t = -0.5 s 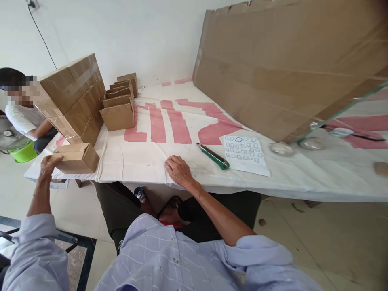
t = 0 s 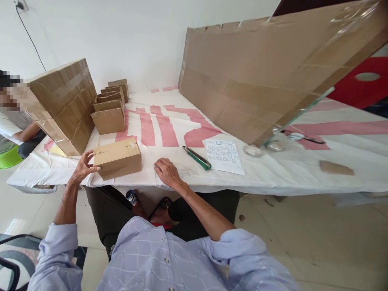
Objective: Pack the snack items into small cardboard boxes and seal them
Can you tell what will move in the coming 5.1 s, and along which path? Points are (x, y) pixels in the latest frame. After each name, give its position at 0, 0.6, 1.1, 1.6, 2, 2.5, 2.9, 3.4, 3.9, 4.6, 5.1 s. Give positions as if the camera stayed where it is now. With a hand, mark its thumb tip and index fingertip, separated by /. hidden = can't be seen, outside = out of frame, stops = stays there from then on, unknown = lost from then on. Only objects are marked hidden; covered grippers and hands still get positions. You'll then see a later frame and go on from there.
small cardboard box: (118, 159) (138, 161) (143, 162) (142, 162) (140, 163) (146, 163) (146, 164) (139, 168) (139, 170) (143, 172) (139, 169)
green utility knife: (198, 158) (198, 158) (198, 158) (198, 158) (198, 158) (198, 158) (198, 158) (198, 158) (194, 155) (195, 155) (187, 149)
left hand: (101, 168)/(94, 154) (125, 172)/(112, 153) (128, 175)/(117, 158) (129, 176)/(116, 157) (129, 178)/(116, 163) (130, 185)/(119, 163) (131, 185)/(123, 164) (124, 176)/(122, 162) (125, 183)/(122, 165) (129, 186)/(122, 158) (129, 179)/(123, 157)
right hand: (157, 168)/(154, 168) (163, 167)/(157, 167) (168, 171)/(163, 172) (170, 167)/(164, 166) (162, 155)/(162, 152) (166, 152)/(169, 157) (167, 153)/(170, 160) (172, 159)/(169, 162) (196, 162)/(197, 160) (201, 160)/(195, 157) (184, 156)/(186, 157)

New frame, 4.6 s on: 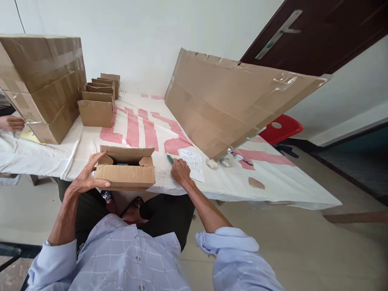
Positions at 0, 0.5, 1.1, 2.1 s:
left hand: (110, 183)/(107, 153) (111, 175)/(107, 152) (110, 174)/(105, 151) (109, 172)/(107, 154)
right hand: (175, 165)/(170, 162) (163, 160)/(164, 160) (147, 147)/(142, 144) (140, 139)/(144, 145)

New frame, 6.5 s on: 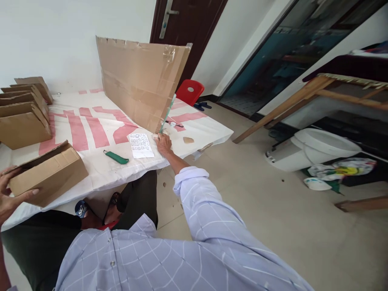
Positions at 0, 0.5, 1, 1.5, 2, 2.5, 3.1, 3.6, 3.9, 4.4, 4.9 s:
small cardboard box: hidden (52, 179) (59, 184) (57, 187) (67, 183) (70, 179) (74, 179) (65, 181) (58, 184) (63, 183) (64, 183)
green snack canister: hidden hidden hidden (64, 183) (64, 183) (67, 185) (82, 178) (59, 181) stops
right hand: (155, 139)/(157, 135) (139, 139)/(140, 135) (79, 178)/(76, 174) (70, 185)/(65, 185) (79, 178)/(75, 174) (81, 182)/(75, 179) (88, 184)/(75, 177) (51, 177)/(52, 181) (50, 192)/(55, 196) (61, 182)/(66, 186) (60, 178)/(64, 185)

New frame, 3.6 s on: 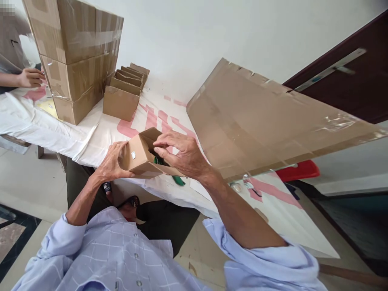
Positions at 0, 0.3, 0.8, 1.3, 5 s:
left hand: (134, 176)/(130, 143) (142, 176)/(136, 143) stops
right hand: (154, 147)/(151, 150) (144, 157)/(142, 162) (146, 154)/(144, 159) (148, 151)/(142, 157) (214, 183)/(211, 183)

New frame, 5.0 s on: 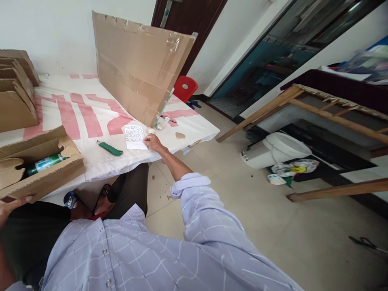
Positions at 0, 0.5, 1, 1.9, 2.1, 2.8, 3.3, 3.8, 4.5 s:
small cardboard box: hidden hidden hidden (45, 174) (46, 174) (48, 172) (51, 171) (50, 165) (50, 165)
green snack canister: (46, 164) (46, 164) (46, 164) (67, 166) (70, 165) (73, 166) (63, 153) (59, 125) (25, 128)
right hand: (145, 143)/(143, 144) (144, 142)/(144, 143) (145, 142)/(144, 142) (63, 165)/(64, 164) (68, 171)/(64, 166) (70, 172)/(58, 170) (59, 170)/(40, 151) (36, 141)/(19, 110) (29, 127)/(27, 100)

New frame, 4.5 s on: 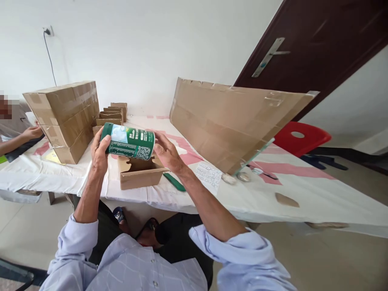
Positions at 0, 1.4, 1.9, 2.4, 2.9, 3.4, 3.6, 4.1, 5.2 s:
green snack canister: (128, 141) (126, 138) (130, 127) (120, 116) (104, 149) (107, 150) (107, 151) hidden (109, 142)
right hand: (153, 144)/(145, 128) (149, 129)/(139, 131) (159, 120)/(144, 120) (152, 132)/(148, 114) (150, 155)/(153, 156) (151, 153)/(155, 159) (153, 153)/(153, 158) (152, 155)/(154, 160) (153, 153)/(158, 160)

